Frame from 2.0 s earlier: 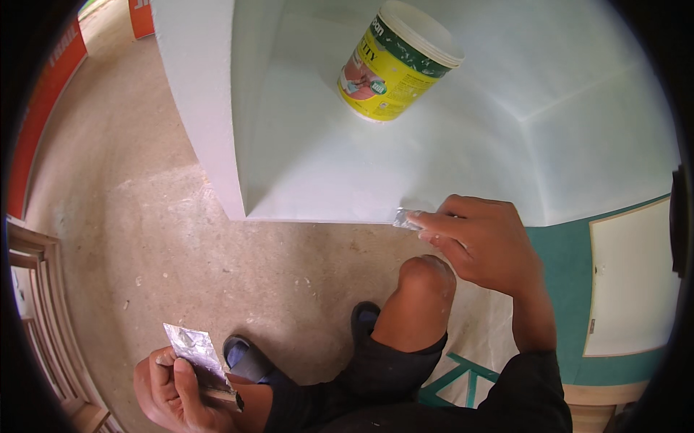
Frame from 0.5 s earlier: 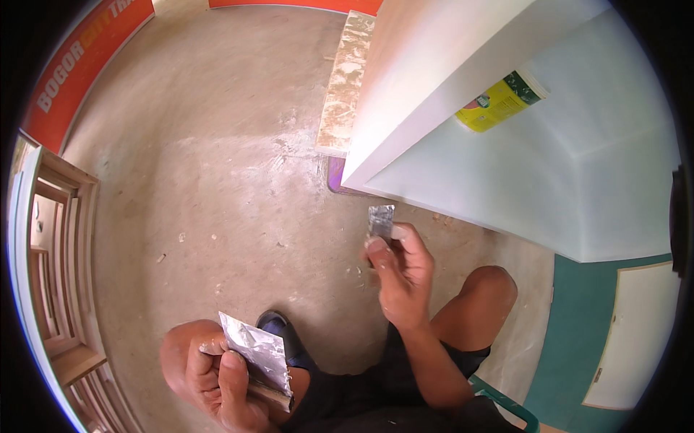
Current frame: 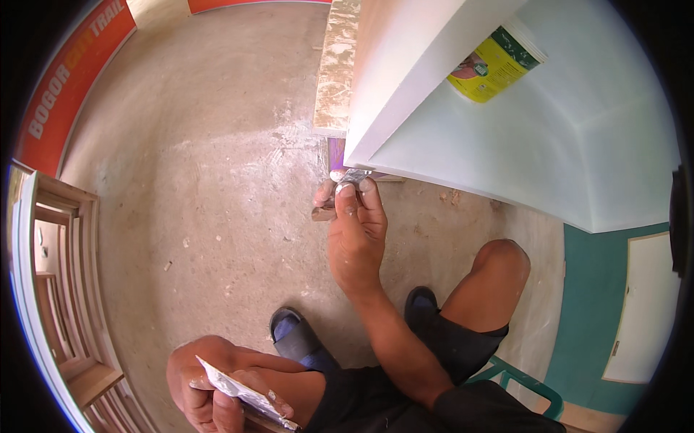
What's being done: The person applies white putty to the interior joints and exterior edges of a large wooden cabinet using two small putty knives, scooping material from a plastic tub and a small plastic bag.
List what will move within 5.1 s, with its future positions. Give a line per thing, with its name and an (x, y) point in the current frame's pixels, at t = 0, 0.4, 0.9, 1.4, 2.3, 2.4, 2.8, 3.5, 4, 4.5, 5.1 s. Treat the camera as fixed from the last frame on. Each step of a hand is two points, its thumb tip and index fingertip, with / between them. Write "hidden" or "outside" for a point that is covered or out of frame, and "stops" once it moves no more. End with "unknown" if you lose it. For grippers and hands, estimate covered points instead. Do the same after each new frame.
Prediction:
narrow putty knife: (339, 193) (332, 190) (325, 190) (325, 188) (310, 192) (307, 191) (283, 211) (315, 207) (309, 207) (290, 186) (294, 218)
wide putty knife: (247, 395) (247, 401) (245, 404) (239, 403) (243, 406) (242, 407) (239, 410) (241, 408) (239, 409) (240, 411) (241, 416)
left hand: (217, 388)/(219, 367) (212, 389)/(211, 369) (219, 393)/(217, 370) (224, 401)/(202, 365) (228, 404)/(210, 370) (225, 404)/(204, 367) (218, 403)/(221, 384) (210, 399)/(212, 376) (213, 400)/(222, 381) (214, 402)/(226, 385) (212, 406)/(218, 381)
right hand: (343, 188)/(334, 183) (344, 183)/(330, 184) (336, 184)/(328, 178) (337, 184)/(327, 173) (345, 185)/(316, 180) (341, 184)/(310, 179) (309, 200)/(282, 201) (348, 192)/(320, 194) (341, 196)/(312, 195) (328, 180)/(293, 174) (319, 206)/(295, 208)

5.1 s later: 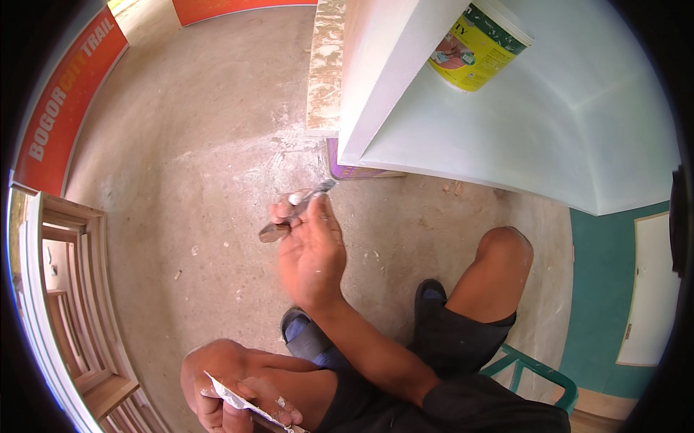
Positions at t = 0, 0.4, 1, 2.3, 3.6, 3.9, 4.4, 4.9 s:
narrow putty knife: (299, 209) (335, 199) (273, 219) (339, 199) (331, 224) (322, 240) (408, 229) (560, 58)
wide putty knife: (254, 406) (256, 402) (253, 402) (257, 402) (235, 390) (264, 372) (267, 326) (275, 352)
left hand: (225, 396)/(230, 371) (227, 392)/(231, 371) (230, 396)/(239, 375) (227, 393)/(236, 373) (214, 385)/(222, 359) (229, 366)/(242, 354) (267, 359)/(259, 343) (260, 362)/(263, 359)
right hand: (322, 197)/(299, 200) (367, 186)/(340, 190) (295, 199)/(270, 208) (359, 187)/(334, 192) (335, 211)/(324, 214) (311, 240)/(307, 244) (396, 241)/(403, 225) (533, 76)/(573, 32)

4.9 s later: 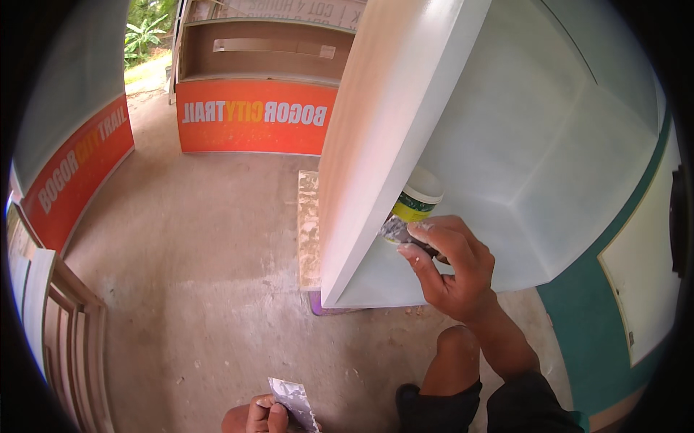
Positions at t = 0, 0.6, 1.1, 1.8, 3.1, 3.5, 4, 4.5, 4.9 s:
narrow putty knife: (413, 239) (411, 221) (419, 217) (419, 226) (430, 227) (424, 206) (422, 203) (449, 220) (440, 214)
left hand: (284, 414)/(285, 414) (282, 412)/(297, 413) (282, 412)/(300, 414) (280, 414)/(289, 414) (282, 414)/(289, 415) (283, 415)/(293, 417) (287, 415)/(289, 417) (284, 414)/(290, 415) (286, 415)/(287, 411)
right hand: (405, 249)/(414, 229) (412, 228)/(394, 211) (423, 226)/(401, 210) (417, 238)/(398, 217) (430, 239)/(416, 217) (426, 220)/(410, 193) (423, 218)/(404, 192) (451, 234)/(434, 209) (448, 232)/(429, 200)

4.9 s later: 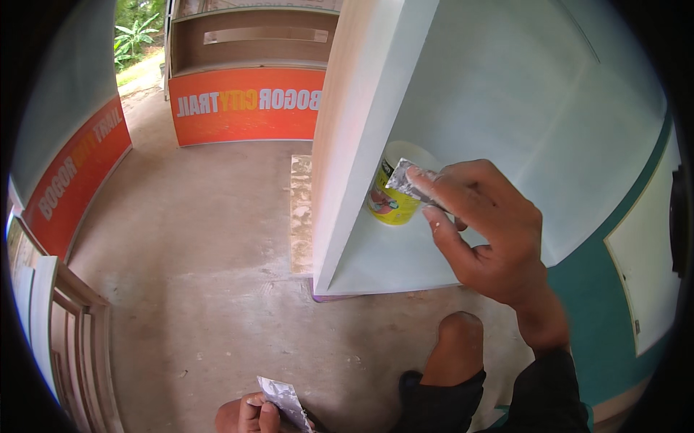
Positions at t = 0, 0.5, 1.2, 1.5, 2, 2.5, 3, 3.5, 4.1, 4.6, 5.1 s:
narrow putty knife: (429, 193) (435, 201) (398, 268) (380, 281) (326, 310) (352, 312) (362, 225) (379, 220) (360, 205) (371, 221) (388, 237)
wide putty knife: (286, 405) (258, 391) (326, 327) (320, 326) (290, 343) (279, 352) (228, 366) (214, 372) (216, 372) (216, 366) (180, 324)
left hand: (275, 407)/(277, 404) (246, 385)/(250, 379) (308, 326)/(303, 321) (307, 326)/(298, 320) (276, 346)/(272, 340) (257, 352)/(255, 347) (206, 355)/(206, 351) (189, 362)/(190, 359) (193, 362)/(194, 361) (193, 355)/(193, 354) (158, 321)/(165, 318)
right hand: (440, 214)/(415, 178) (445, 217)/(423, 180) (395, 282)/(391, 251) (380, 297)/(376, 277) (341, 324)/(328, 308) (349, 323)/(335, 306) (354, 245)/(362, 197) (372, 228)/(372, 198) (356, 218)/(357, 185) (367, 228)/(369, 201) (411, 224)/(364, 213)

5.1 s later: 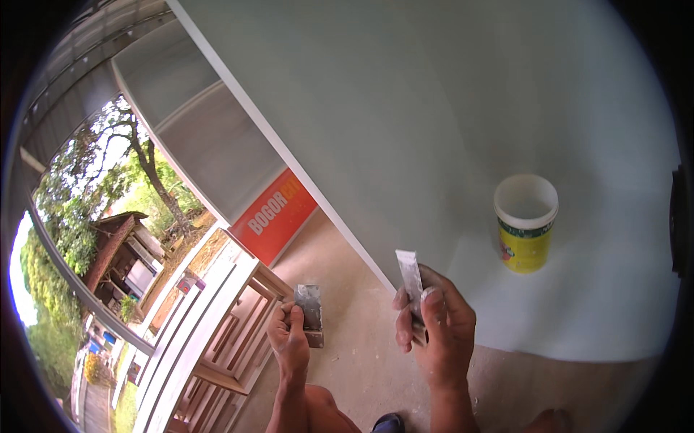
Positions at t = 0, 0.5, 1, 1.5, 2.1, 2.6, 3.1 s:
narrow putty knife: (414, 294) (420, 308) (448, 272) (427, 304) (244, 13) (270, 8) (307, 101)
wide putty knife: (310, 314) (319, 309) (292, 277) (307, 279) (322, 303) stops
left hand: (295, 307)/(302, 307) (306, 302)/(311, 302) (276, 272)/(281, 273) (294, 272)/(297, 274) (313, 303)/(314, 304) stops
right hand: (434, 288)/(407, 271) (443, 299)/(408, 281) (471, 264)/(435, 239) (432, 319)/(423, 272) (245, 23)/(234, 2) (281, 15)/outside (320, 123)/(295, 91)

